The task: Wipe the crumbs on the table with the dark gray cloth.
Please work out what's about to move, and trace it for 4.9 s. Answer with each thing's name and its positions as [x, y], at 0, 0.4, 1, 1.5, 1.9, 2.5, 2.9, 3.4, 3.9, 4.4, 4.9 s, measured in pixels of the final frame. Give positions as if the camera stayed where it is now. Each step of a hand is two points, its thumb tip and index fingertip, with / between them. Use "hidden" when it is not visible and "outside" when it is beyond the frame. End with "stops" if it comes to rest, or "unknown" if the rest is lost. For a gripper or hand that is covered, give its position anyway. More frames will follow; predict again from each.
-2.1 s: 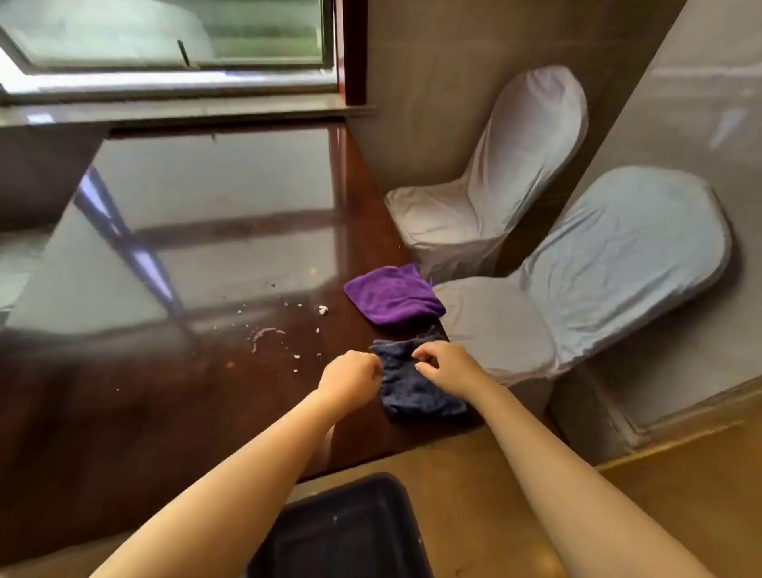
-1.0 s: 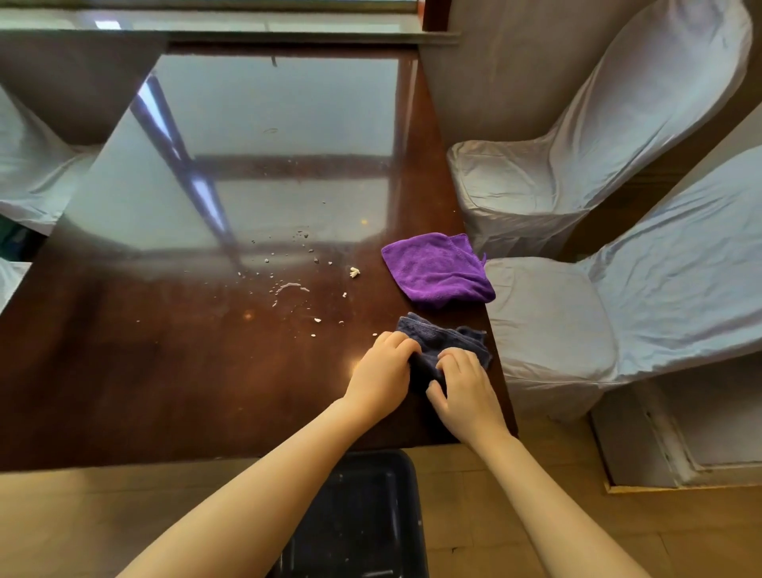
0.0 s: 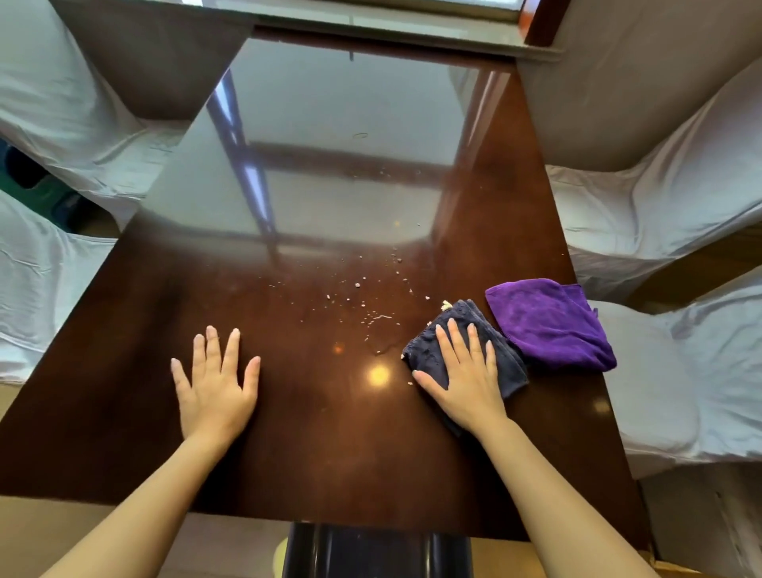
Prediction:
dark gray cloth: [464, 358] [435, 363] [465, 254] [421, 256] [412, 264] [382, 340] [380, 348] [391, 239] [375, 241] [338, 269] [368, 355]
right hand: [417, 369]/[442, 322] [411, 378]/[400, 355] [489, 239]/[474, 230] [389, 252]/[395, 231] [384, 272]/[383, 250] [353, 366]/[346, 331] [361, 357]/[351, 338] [400, 227]/[398, 214] [341, 239]/[336, 223] [308, 276]/[294, 260] [339, 370]/[316, 352]

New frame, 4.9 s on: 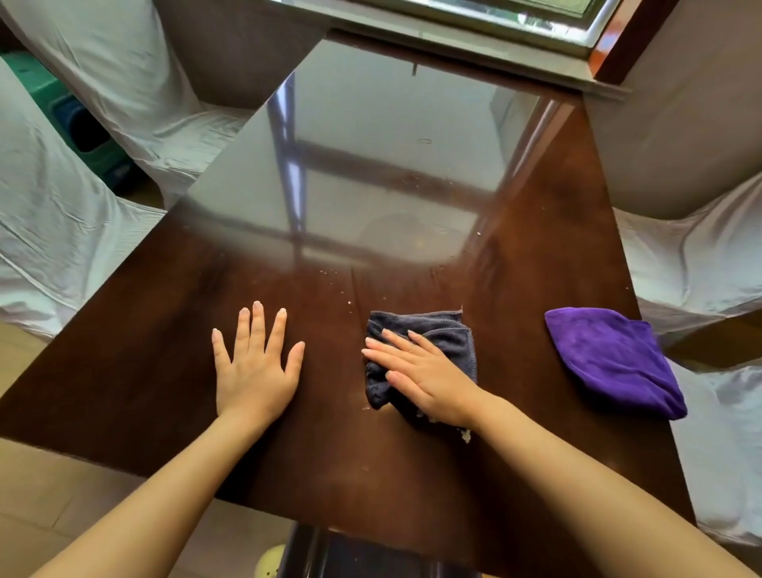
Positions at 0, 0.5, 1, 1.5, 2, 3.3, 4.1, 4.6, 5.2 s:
dark gray cloth: [420, 358] [436, 407] [449, 381] [523, 228] [429, 226] [491, 387] [476, 510] [643, 534] [597, 522]
left hand: [298, 344]/[276, 308] [330, 390]/[304, 344] [334, 388]/[306, 347] [329, 381]/[308, 358] [330, 379]/[310, 341] [328, 386]/[307, 345] [335, 398]/[313, 354] stops
right hand: [387, 368]/[363, 345] [410, 440]/[405, 374] [443, 361]/[431, 334] [525, 212]/[524, 198] [407, 222]/[406, 209] [474, 408]/[455, 377] [441, 523]/[441, 480] [682, 527]/[693, 498] [579, 506]/[589, 472]

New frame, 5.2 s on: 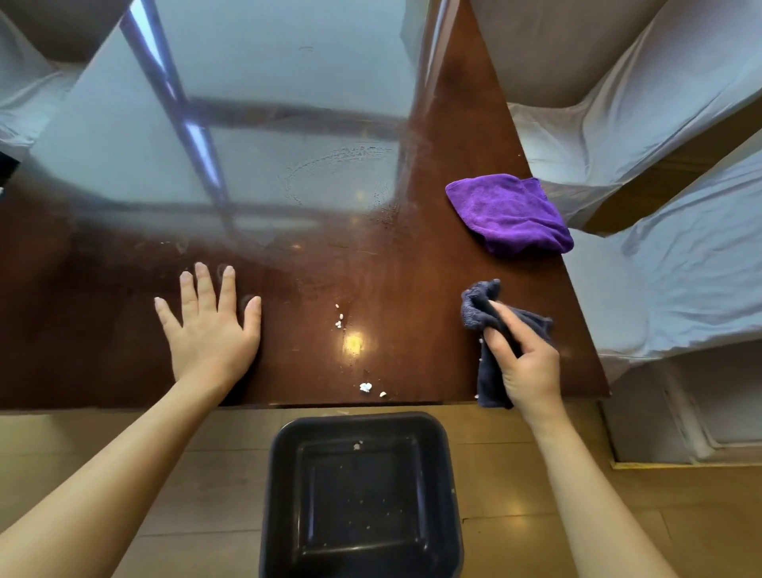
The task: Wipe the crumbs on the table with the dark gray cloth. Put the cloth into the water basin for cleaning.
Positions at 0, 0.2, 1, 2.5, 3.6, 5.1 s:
dark gray cloth: [502, 336] [431, 304] [359, 335] [378, 477] [360, 494] [366, 483]
left hand: [254, 299]/[224, 268] [254, 299]/[224, 266] [254, 299]/[224, 266] [348, 499]/[390, 416] [346, 477]/[346, 485] [333, 491]/[339, 501]
right hand: [487, 329]/[491, 300] [409, 301]/[410, 273] [334, 359]/[315, 328] [365, 451]/[349, 409] [383, 468]/[380, 479] [384, 499]/[381, 477]

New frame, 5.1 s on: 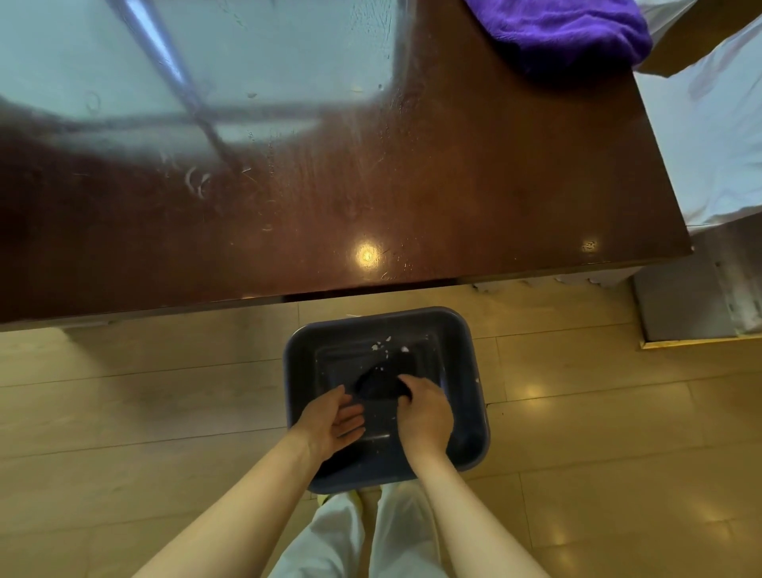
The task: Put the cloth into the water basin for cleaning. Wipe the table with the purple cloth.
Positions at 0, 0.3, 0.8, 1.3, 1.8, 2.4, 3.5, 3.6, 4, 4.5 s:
dark gray cloth: [383, 379] [379, 387] [380, 386] [381, 373] [385, 379] [570, 352] [561, 164] stops
purple cloth: [562, 24] [562, 24] [562, 24] [562, 24] [562, 24] [562, 24] [549, 14] [539, 17] [527, 42] [489, 16]
left hand: [348, 389]/[357, 398] [354, 391]/[363, 404] [359, 378]/[360, 377] [364, 390]/[367, 389] [372, 392]/[374, 380] [505, 315]/[517, 321] [546, 59]/[553, 15] [540, 47]/outside outside [122, 51]/[79, 7]
right hand: [403, 392]/[399, 373] [403, 383]/[397, 365] [409, 387]/[398, 367] [419, 391]/[409, 369] [432, 408]/[417, 384] [684, 345]/[664, 329] [645, 50]/[650, 29] [623, 42]/outside [529, 28]/outside outside

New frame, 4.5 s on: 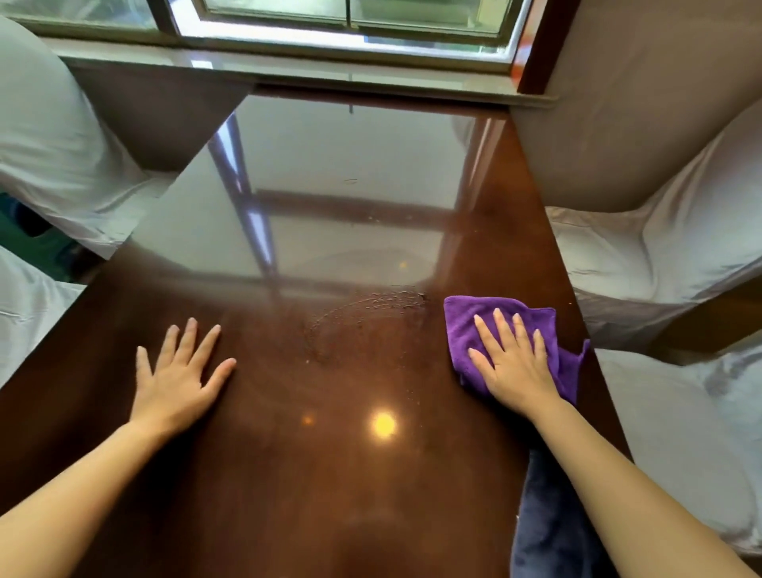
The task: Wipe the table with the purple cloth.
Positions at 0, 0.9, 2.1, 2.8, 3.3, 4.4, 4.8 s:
purple cloth: [510, 348] [329, 274] [431, 390] [299, 335] [245, 294] [327, 553] [437, 490]
left hand: [228, 361]/[212, 325] [225, 360]/[209, 326] [222, 383]/[190, 338] [197, 424]/[173, 384] [198, 423]/[170, 382] [174, 560]/[162, 478] [179, 554]/[156, 479]
right hand: [472, 348]/[481, 314] [275, 272]/[284, 249] [372, 391]/[386, 353] [231, 351]/[237, 314] [177, 312]/[185, 280] outside/[265, 539] [374, 514]/[396, 460]

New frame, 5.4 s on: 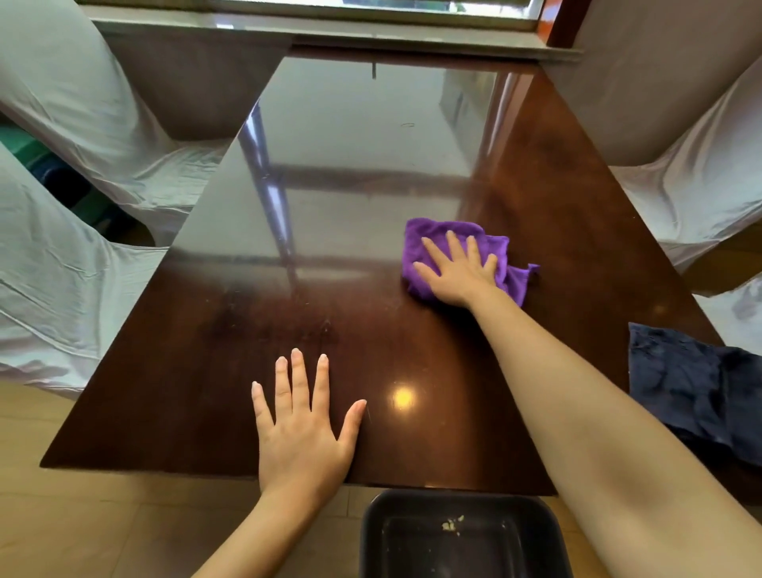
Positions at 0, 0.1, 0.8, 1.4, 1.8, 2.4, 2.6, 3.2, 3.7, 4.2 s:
purple cloth: [462, 262] [436, 267] [527, 465] [471, 415] [446, 420] [271, 348] [223, 351] [413, 228] [719, 163] [655, 274]
left hand: [359, 398]/[318, 366] [358, 397]/[318, 366] [357, 403]/[317, 356] [354, 403]/[310, 354] [451, 522]/[433, 422] [220, 419]/[239, 389] [174, 417]/[196, 388] [372, 202]/[372, 184] [681, 151]/[682, 158] [650, 298]/[653, 284]
right hand: [416, 264]/[427, 240] [391, 274]/[397, 247] [498, 511]/[478, 447] [408, 421]/[423, 363] [493, 478]/[463, 397] [300, 381]/[289, 361] [259, 375]/[253, 356] [469, 212]/[440, 190] outside/[739, 139] [703, 317]/[677, 290]

